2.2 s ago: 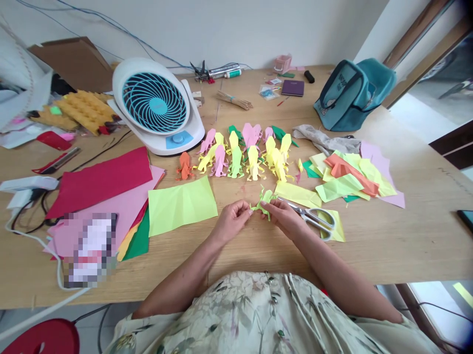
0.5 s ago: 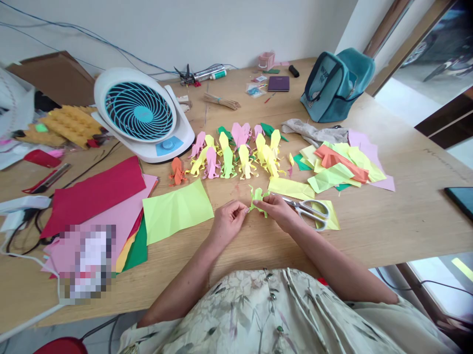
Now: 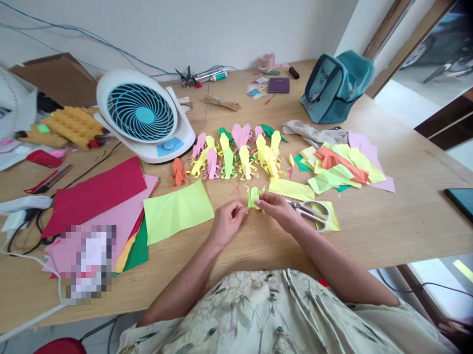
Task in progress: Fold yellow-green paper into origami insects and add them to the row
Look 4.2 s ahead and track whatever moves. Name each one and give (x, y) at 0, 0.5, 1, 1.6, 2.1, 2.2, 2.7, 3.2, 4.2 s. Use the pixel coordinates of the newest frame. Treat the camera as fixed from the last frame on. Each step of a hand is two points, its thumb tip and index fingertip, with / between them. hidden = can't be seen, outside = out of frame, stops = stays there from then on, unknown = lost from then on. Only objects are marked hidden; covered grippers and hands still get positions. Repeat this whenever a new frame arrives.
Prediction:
small yellow-green origami insect: (253, 197) (249, 202) (245, 201) (245, 200) (245, 198) (244, 198) stops
left hand: (247, 209)/(244, 216) (246, 216)/(243, 220) (238, 215)/(237, 209) (239, 213)/(238, 212) (240, 205)/(242, 204) (243, 206)/(243, 205) (247, 205)/(243, 206) (246, 204)/(243, 204) (249, 206)/(246, 211)
right hand: (254, 201)/(257, 209) (252, 205)/(252, 203) (260, 204)/(256, 196) (256, 210)/(253, 208) (256, 209)/(250, 203) (256, 209)/(249, 202) (250, 206)/(247, 201) (247, 206)/(250, 207) (247, 205)/(251, 207)

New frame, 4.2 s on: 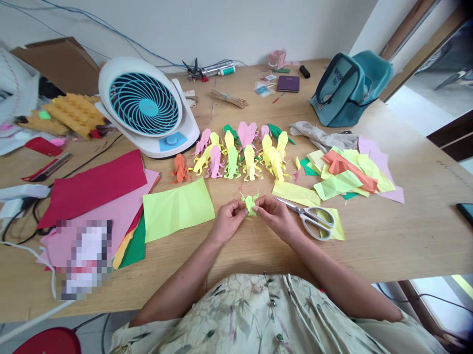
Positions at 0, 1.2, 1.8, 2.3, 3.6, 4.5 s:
small yellow-green origami insect: (250, 204) (249, 202) (241, 198) stops
left hand: (253, 209)/(248, 214) (253, 208)/(248, 215) (242, 202)/(237, 207) (240, 204)/(239, 205) (245, 209)/(246, 211) (232, 211)/(242, 209)
right hand: (251, 208)/(255, 210) (253, 206)/(255, 214) (252, 208)/(252, 206) (255, 205)/(253, 205) (258, 206)/(257, 206) (266, 203)/(259, 202)

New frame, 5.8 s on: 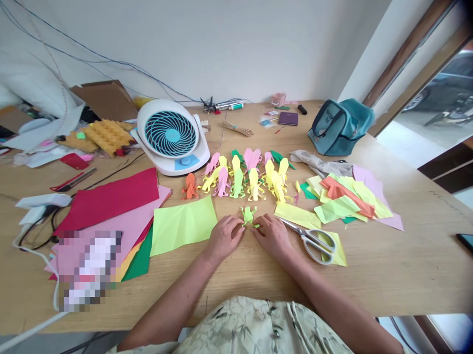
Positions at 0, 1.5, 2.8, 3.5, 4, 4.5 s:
small yellow-green origami insect: (248, 216) (245, 214) (245, 218) (248, 219) (255, 218) (260, 214)
left hand: (243, 227)/(245, 225) (257, 219)/(251, 221) (256, 222)/(252, 221) (253, 221)/(251, 222) (253, 218)/(250, 225) (256, 224)/(256, 224)
right hand: (256, 228)/(255, 227) (258, 228)/(257, 227) (257, 228)/(258, 231) (256, 228)/(259, 231) (257, 226)/(262, 231) (262, 222)/(267, 228)

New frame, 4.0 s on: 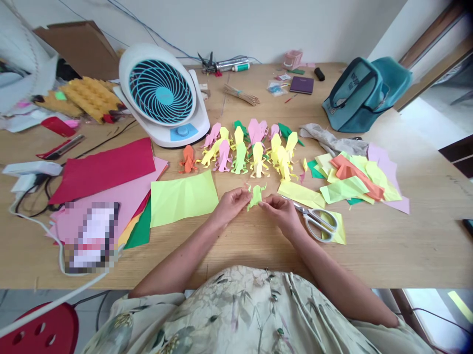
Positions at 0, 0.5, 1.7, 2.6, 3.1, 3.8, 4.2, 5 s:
small yellow-green origami insect: (256, 195) (263, 191) (251, 199) (239, 189) stops
left hand: (255, 195)/(251, 202) (258, 201)/(257, 202) (248, 208)/(248, 214) (235, 204)/(234, 206) (236, 207)/(240, 208) (236, 220)/(242, 208) (242, 231)/(243, 206) (248, 239)/(252, 225)
right hand: (259, 204)/(263, 208) (264, 199)/(268, 206) (253, 204)/(259, 209) (252, 203)/(249, 205) (250, 203)/(249, 207) (254, 221)/(250, 214) (256, 221)/(248, 211) (261, 219)/(257, 203)

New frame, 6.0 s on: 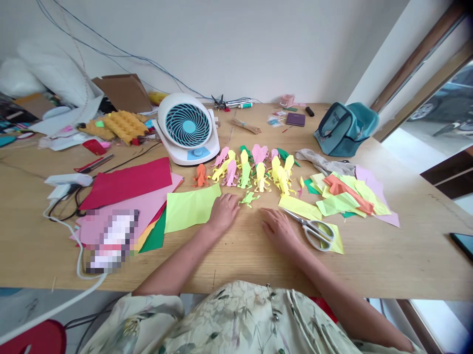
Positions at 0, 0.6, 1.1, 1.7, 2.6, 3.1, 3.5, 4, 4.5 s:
large yellow-green paper sheet: (192, 207) (192, 207) (192, 207) (192, 207) (192, 207) (192, 207) (192, 207) (195, 215) (199, 238)
white-handled scissors: (312, 228) (312, 228) (312, 228) (312, 228) (312, 228) (308, 226) (340, 209) (346, 212) (356, 215)
left hand: (238, 206)/(240, 200) (239, 213)/(241, 215) (239, 227)/(245, 212) (245, 233)/(243, 210) (272, 245)/(275, 230) (270, 237)/(276, 237) (259, 230)/(263, 219) (218, 227)/(216, 216) (226, 269)/(225, 238)
right hand: (264, 222)/(259, 212) (250, 209)/(243, 202) (248, 223)/(247, 202) (244, 225)/(247, 200) (283, 238)/(276, 230) (313, 235)/(311, 228) (344, 218)/(345, 212) (350, 216)/(352, 211) (308, 241)/(304, 221)

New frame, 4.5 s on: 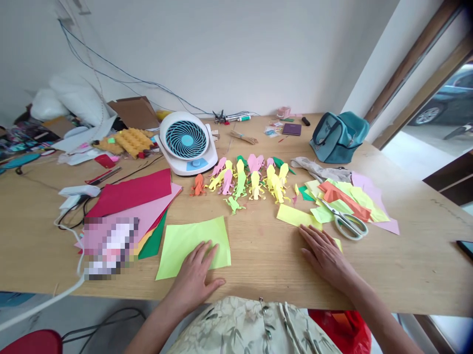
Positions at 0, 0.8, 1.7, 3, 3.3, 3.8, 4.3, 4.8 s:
large yellow-green paper sheet: (194, 246) (210, 255) (296, 250) (271, 250) (264, 257) (256, 251) (262, 251) (260, 250)
yellow paper strip: (299, 217) (320, 223) stops
small yellow paper square: (336, 244) hidden (368, 258) stops
left hand: (220, 278)/(218, 246) (216, 280)/(226, 274) (251, 271)/(260, 272) (269, 301)/(275, 270) (256, 278)/(272, 268) (269, 279)/(263, 272) (264, 248)/(254, 255) (261, 245)/(256, 248)
right hand: (303, 250)/(298, 229) (330, 245)/(323, 234) (301, 228)/(295, 221) (295, 280)/(286, 280) (296, 285)/(286, 284) (290, 269)/(291, 276) (294, 259)/(293, 259) (292, 253)/(297, 260)

